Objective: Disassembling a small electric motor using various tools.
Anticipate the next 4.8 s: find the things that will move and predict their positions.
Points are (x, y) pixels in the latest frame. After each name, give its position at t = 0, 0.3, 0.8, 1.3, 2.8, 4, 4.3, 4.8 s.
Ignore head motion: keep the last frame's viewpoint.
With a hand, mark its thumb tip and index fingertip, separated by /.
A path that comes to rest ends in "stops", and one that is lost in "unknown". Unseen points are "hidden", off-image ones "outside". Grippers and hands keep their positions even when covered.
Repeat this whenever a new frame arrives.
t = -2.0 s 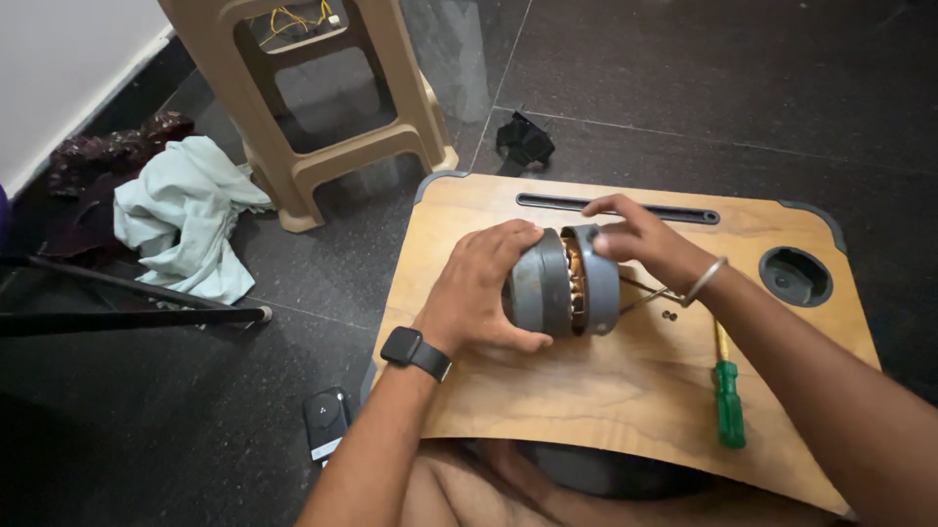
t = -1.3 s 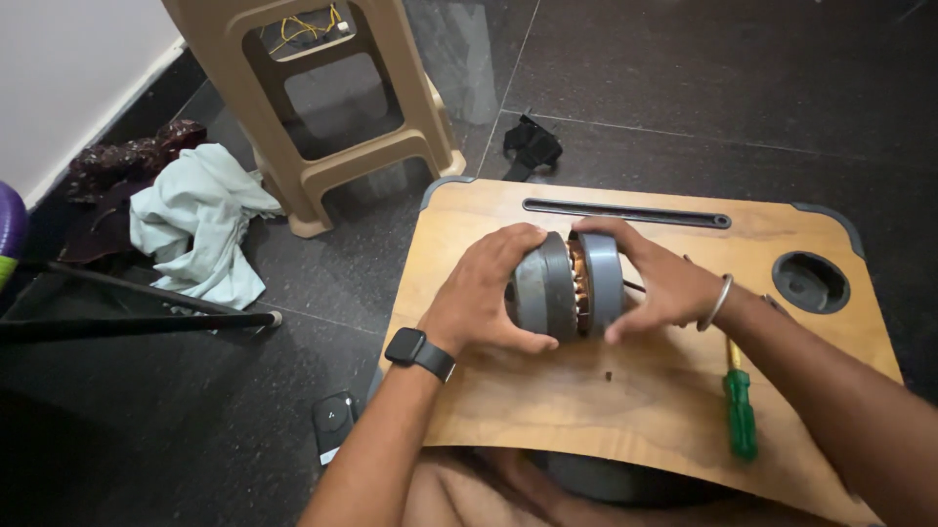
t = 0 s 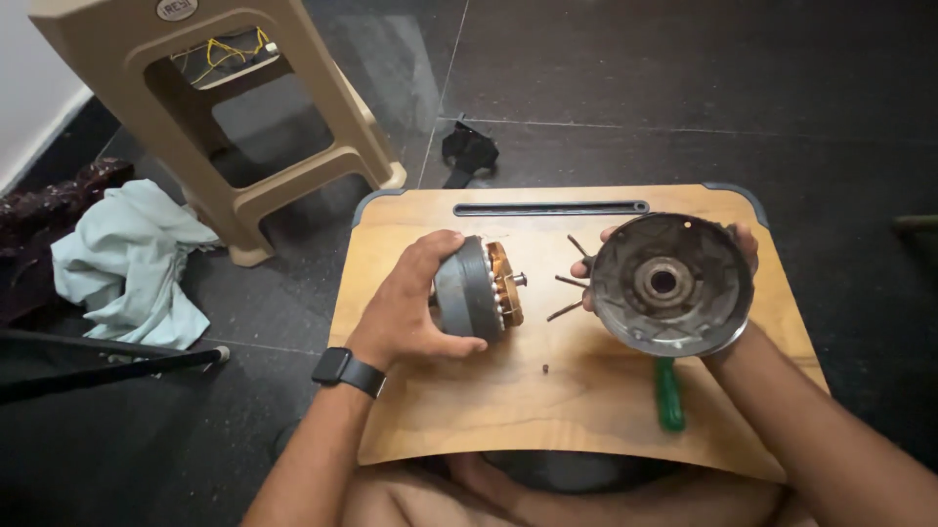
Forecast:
round metal motor end cover: (670, 284) (677, 291) (685, 304) (687, 331) (600, 356) (606, 346) stops
left hand: (476, 346)/(457, 240) (475, 344)/(457, 239) (476, 345)/(458, 239) (476, 344)/(457, 240) (438, 333)/(476, 226) (439, 339)/(475, 224) (439, 342)/(468, 224) (440, 341)/(467, 222)
right hand: (746, 221)/(612, 235) (745, 226)/(608, 249) (740, 236)/(612, 258) (758, 268)/(620, 278) (635, 323)/(625, 303) (599, 320)/(602, 295) (633, 357)/(609, 329) (618, 357)/(602, 330)

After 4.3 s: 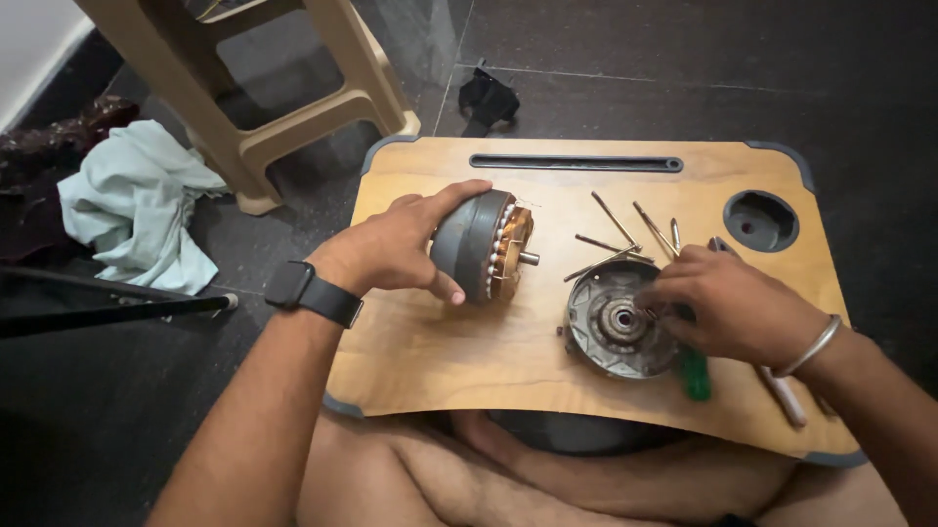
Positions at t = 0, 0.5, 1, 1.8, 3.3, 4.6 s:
right hand: (656, 330)/(632, 300) (639, 330)/(624, 302) (635, 326)/(630, 316) (634, 332)/(648, 312) (655, 326)/(662, 313) (670, 321)/(680, 308)

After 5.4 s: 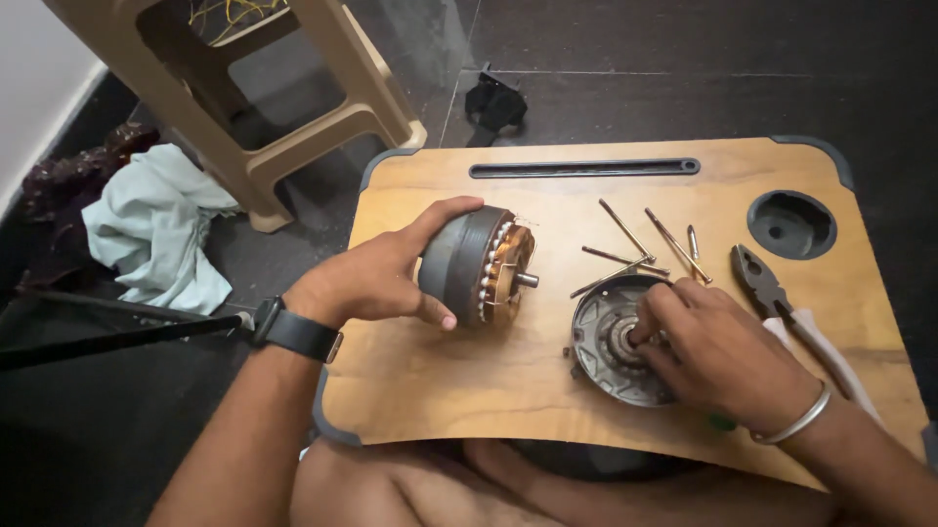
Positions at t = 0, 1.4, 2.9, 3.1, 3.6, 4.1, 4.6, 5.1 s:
small dark washer ring: hidden hidden (698, 332) (656, 326) (543, 282) stops
right hand: (636, 351)/(648, 317) (624, 342)/(629, 308) (723, 323)/(756, 289) (687, 320)/(697, 284) (554, 279)/(573, 259) (546, 281)/(576, 259) (542, 284)/(569, 269) (546, 284)/(580, 259)

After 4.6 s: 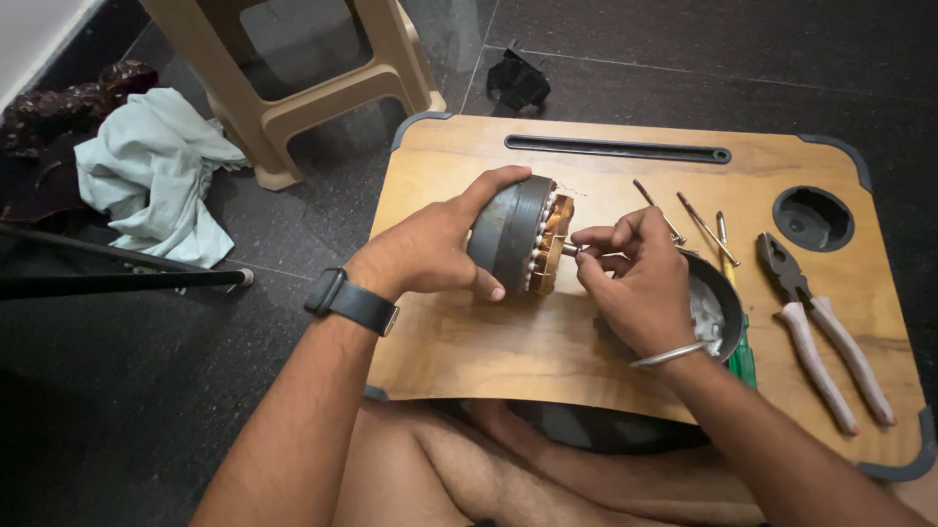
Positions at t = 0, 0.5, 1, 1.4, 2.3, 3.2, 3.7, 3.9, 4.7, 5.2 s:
small dark washer ring: (579, 252) (580, 253) (577, 251) (571, 248) hidden hidden (689, 305) (682, 307) hidden hidden
right hand: (585, 255)/(617, 241) (587, 256)/(626, 232) (582, 259)/(618, 235) (580, 249)/(619, 223) (664, 247)/(706, 209) (615, 301)/(633, 272) (686, 317)/(717, 271) (699, 309)/(732, 272) (704, 315)/(730, 298) (703, 328)/(712, 314)

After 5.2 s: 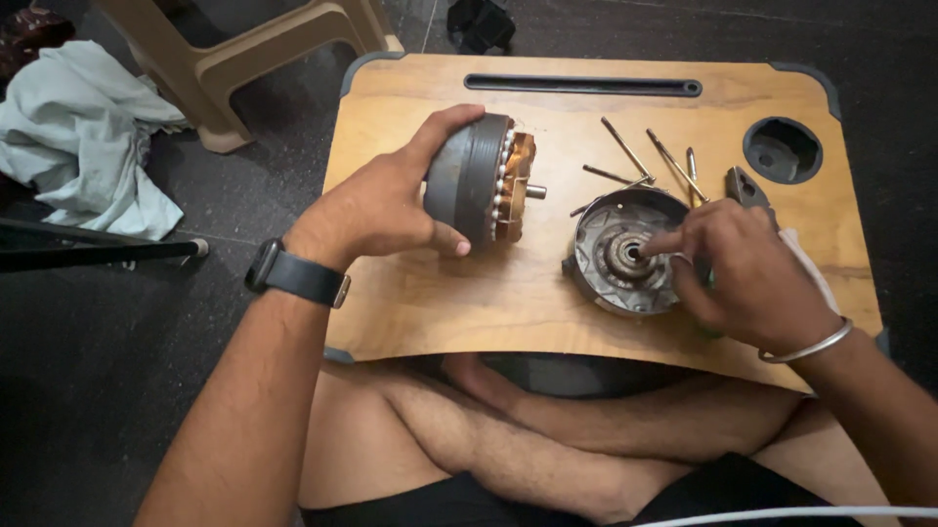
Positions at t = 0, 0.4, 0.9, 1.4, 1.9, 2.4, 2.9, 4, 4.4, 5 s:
grey motor body with copper windings: (479, 180) (476, 177) (477, 181) (485, 192) (476, 191) (478, 191) (480, 209) (487, 186) (490, 185) (473, 183)
left hand: (459, 256)/(477, 106) (459, 251)/(472, 102) (459, 252)/(472, 106) (472, 271)/(484, 128) (470, 277)/(468, 138) (475, 279)/(466, 137) (479, 292)/(472, 169) (528, 239)/(475, 129) (520, 271)/(462, 104) (487, 278)/(426, 129)
right hand: (676, 265)/(685, 250) (669, 266)/(667, 249) (668, 267)/(672, 249) (601, 206)/(613, 194) (570, 208)/(570, 189) (581, 219)/(581, 181) (559, 234)/(552, 151) (571, 225)/(565, 182) (513, 275)/(509, 119) (490, 259)/(494, 113)

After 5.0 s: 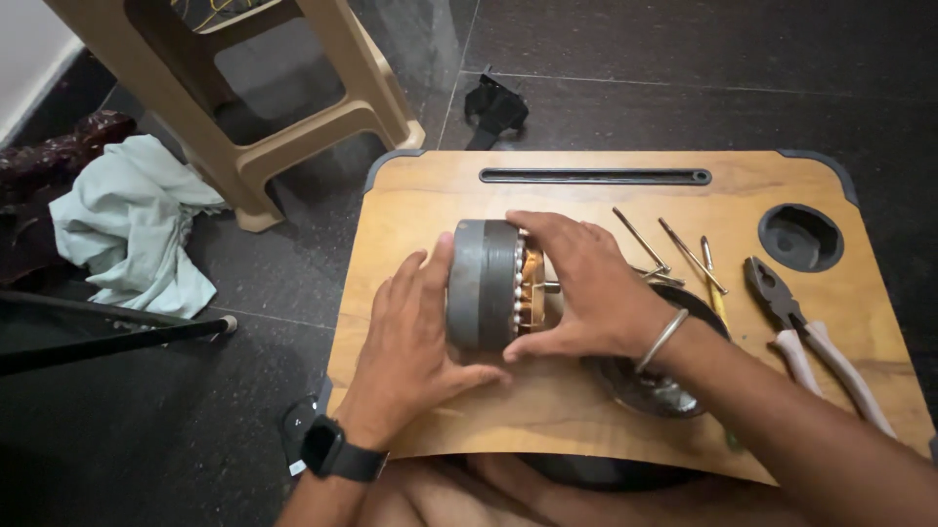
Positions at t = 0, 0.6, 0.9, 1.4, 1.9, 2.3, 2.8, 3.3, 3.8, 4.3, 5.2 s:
grey motor body with copper windings: (491, 285) (509, 282) (505, 284) (506, 290) (498, 302) (494, 315) (492, 324) (491, 337) (492, 341) (493, 314) (570, 269)
left hand: (509, 384)/(442, 237) (514, 360)/(485, 234) (510, 363)/(482, 222) (509, 361)/(488, 245) (501, 367)/(480, 275) (498, 370)/(476, 305) (495, 374)/(475, 324) (489, 384)/(473, 346) (483, 381)/(476, 351) (490, 372)/(476, 305) (561, 338)/(549, 198)
right hand: (511, 361)/(511, 215) (543, 346)/(533, 214) (552, 341)/(540, 208) (583, 233)/(580, 223) (548, 270)/(542, 252) (583, 262)/(585, 255) (597, 277)/(594, 277) (605, 321)/(606, 315) (553, 377)/(580, 289) (519, 386)/(512, 233) (629, 315)/(624, 191)

